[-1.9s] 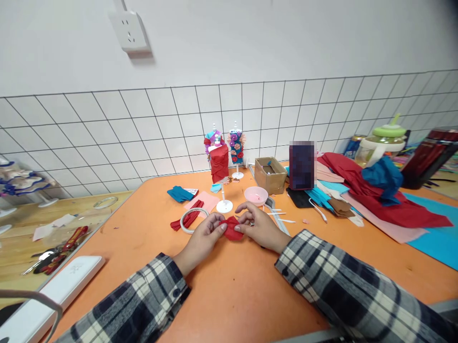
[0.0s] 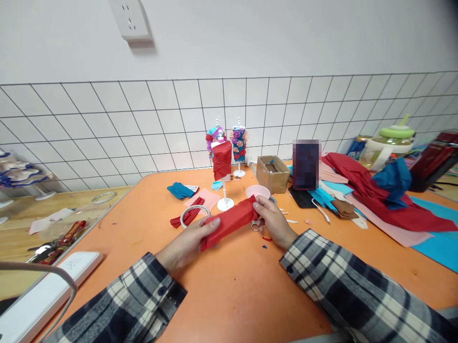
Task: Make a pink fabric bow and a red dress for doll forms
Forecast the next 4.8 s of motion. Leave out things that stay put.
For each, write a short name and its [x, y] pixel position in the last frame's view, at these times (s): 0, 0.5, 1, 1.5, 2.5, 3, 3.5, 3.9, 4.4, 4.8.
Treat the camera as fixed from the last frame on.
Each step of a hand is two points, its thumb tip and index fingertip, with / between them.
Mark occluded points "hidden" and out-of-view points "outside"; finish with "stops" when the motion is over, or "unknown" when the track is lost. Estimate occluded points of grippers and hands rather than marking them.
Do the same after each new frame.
red fabric strip: [230, 221] [221, 239] [220, 249] [223, 246] [211, 235] [220, 242] [220, 240] [221, 243] [221, 245] [221, 239]
small metal scissors: [257, 228] hidden hidden hidden [248, 225] [241, 258] stops
left hand: [221, 223]/[222, 226] [217, 241]/[216, 205] [224, 239]/[224, 250] [219, 259]/[227, 256] [217, 233]/[216, 232] [226, 256]/[225, 250] [228, 254]/[221, 247] [225, 251]/[223, 247] [228, 252]/[226, 245] [229, 248]/[225, 238]
right hand: [252, 205]/[253, 210] [236, 220]/[236, 227] [232, 232]/[234, 220] [247, 215]/[240, 210] [249, 235]/[248, 228] [242, 275]/[247, 275] [244, 277]/[243, 272] [245, 279]/[242, 273] [241, 274]/[243, 273] [241, 279]/[241, 271]

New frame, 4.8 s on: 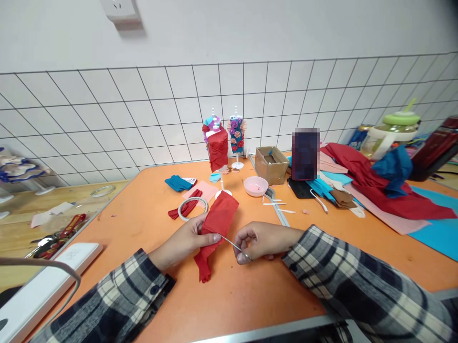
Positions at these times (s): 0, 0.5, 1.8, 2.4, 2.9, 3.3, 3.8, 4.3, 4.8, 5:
red fabric strip: [217, 229] [217, 230] [219, 232] [220, 235] [211, 241] [215, 240] [213, 254] [215, 261] stops
left hand: [224, 237]/[221, 228] [225, 240]/[221, 229] [225, 243]/[226, 227] [225, 246]/[230, 225] [220, 235]/[221, 212] [213, 246]/[224, 209] [222, 242]/[224, 240] [225, 248]/[226, 255] [225, 242]/[223, 249] [225, 243]/[223, 248]
right hand: [236, 266]/[237, 259] [236, 266]/[238, 257] [239, 273]/[238, 261] [238, 271]/[238, 262] [240, 261]/[237, 257] [241, 270]/[237, 263] [240, 269]/[234, 263] [241, 262]/[238, 266] [240, 258]/[233, 262] [239, 262]/[236, 262]

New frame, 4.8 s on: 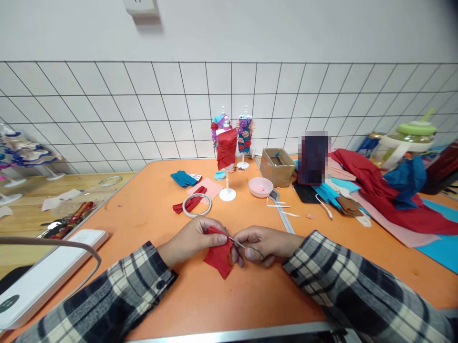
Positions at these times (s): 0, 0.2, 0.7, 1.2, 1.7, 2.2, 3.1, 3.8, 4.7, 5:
red fabric strip: [219, 255] [219, 255] [220, 260] [221, 258] [224, 263] [223, 260] [223, 261] [223, 256] [223, 262] [221, 235]
small metal scissors: [239, 245] [239, 245] [240, 249] [241, 245] [241, 250] [241, 249] [238, 250] [240, 246] [241, 250] [252, 216]
left hand: [229, 240]/[226, 246] [229, 240]/[226, 245] [232, 250]/[227, 250] [231, 240]/[229, 246] [232, 250]/[230, 254] [232, 249]/[230, 250] [233, 248]/[229, 248] [232, 238]/[227, 241] [233, 247]/[232, 248] [223, 217]/[224, 214]
right hand: [245, 256]/[235, 260] [243, 260]/[238, 260] [245, 262]/[245, 263] [245, 257]/[239, 261] [245, 262]/[238, 265] [241, 264]/[236, 261] [238, 270]/[233, 264] [238, 258]/[233, 258] [244, 264]/[236, 261] [249, 226]/[256, 220]

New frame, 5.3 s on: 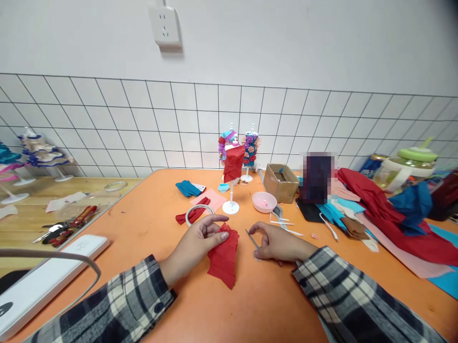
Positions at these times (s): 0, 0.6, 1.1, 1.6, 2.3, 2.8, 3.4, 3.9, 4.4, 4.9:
red fabric strip: [225, 255] [228, 270] [237, 248] [242, 276] [240, 250] [240, 259] [241, 243] [235, 240] [215, 233] [213, 230]
small metal scissors: [255, 245] [256, 246] [258, 248] [258, 248] [258, 248] [258, 248] [258, 248] [258, 248] [253, 236] [251, 234]
left hand: [230, 234]/[227, 222] [236, 249]/[236, 228] [239, 251]/[237, 246] [245, 238]/[238, 236] [245, 238]/[247, 235] [247, 248]/[247, 251] [241, 244]/[234, 249] [234, 232]/[236, 233] [219, 216]/[218, 222] [218, 215]/[218, 217]
right hand: [255, 258]/[249, 236] [235, 244]/[234, 244] [256, 214]/[257, 215] [233, 251]/[230, 252] [243, 226]/[241, 226] [242, 230]/[243, 236] [255, 215]/[256, 218] [257, 214]/[259, 205] [261, 245]/[262, 247] [265, 241]/[258, 238]

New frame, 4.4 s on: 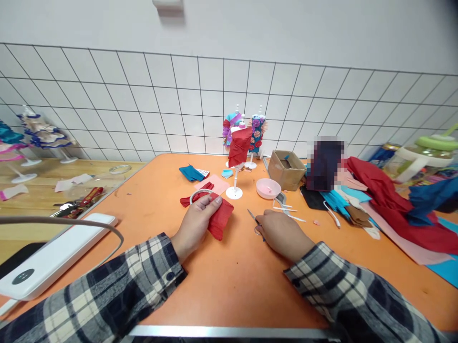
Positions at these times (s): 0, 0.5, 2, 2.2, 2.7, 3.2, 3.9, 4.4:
red fabric strip: [219, 215] [217, 212] [225, 220] [235, 219] [231, 229] [228, 231] [230, 231] [229, 235]
small metal scissors: [255, 220] [254, 218] [247, 234] [248, 233] [248, 239] stops
left hand: [223, 198]/[221, 205] [222, 198]/[222, 200] [223, 200]/[228, 204] [217, 203]/[224, 186] [237, 224]/[236, 224] [234, 222]/[234, 217] [233, 222]/[237, 218] [236, 224]/[235, 227]
right hand: [263, 228]/[264, 230] [267, 225]/[261, 222] [251, 247]/[245, 249] [255, 247]/[246, 250] [255, 253]/[245, 253] [251, 256]/[242, 256] [257, 251]/[247, 254] [255, 251]/[249, 256]

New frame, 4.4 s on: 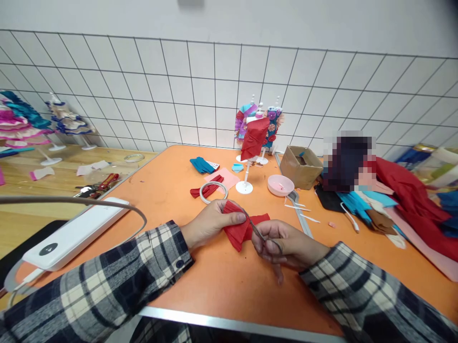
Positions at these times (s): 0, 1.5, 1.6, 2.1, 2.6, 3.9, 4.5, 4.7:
red fabric strip: [240, 228] [242, 235] [240, 236] [243, 231] [245, 240] [245, 242] [248, 240] [242, 225]
small metal scissors: [258, 233] [258, 232] [257, 232] [259, 235] [261, 238] [258, 236] [258, 238] [268, 221]
left hand: [248, 217]/[245, 221] [249, 224]/[248, 224] [249, 225]/[248, 225] [247, 217]/[247, 218] [251, 226]/[249, 229] [255, 235]/[247, 236] [257, 237]/[246, 239] [249, 210]/[245, 216]
right hand: [268, 247]/[259, 251] [270, 244]/[252, 251] [270, 245]/[252, 251] [267, 248]/[249, 247] [271, 249]/[254, 253] [266, 249]/[252, 252] [265, 257]/[251, 253] [271, 232]/[258, 228]

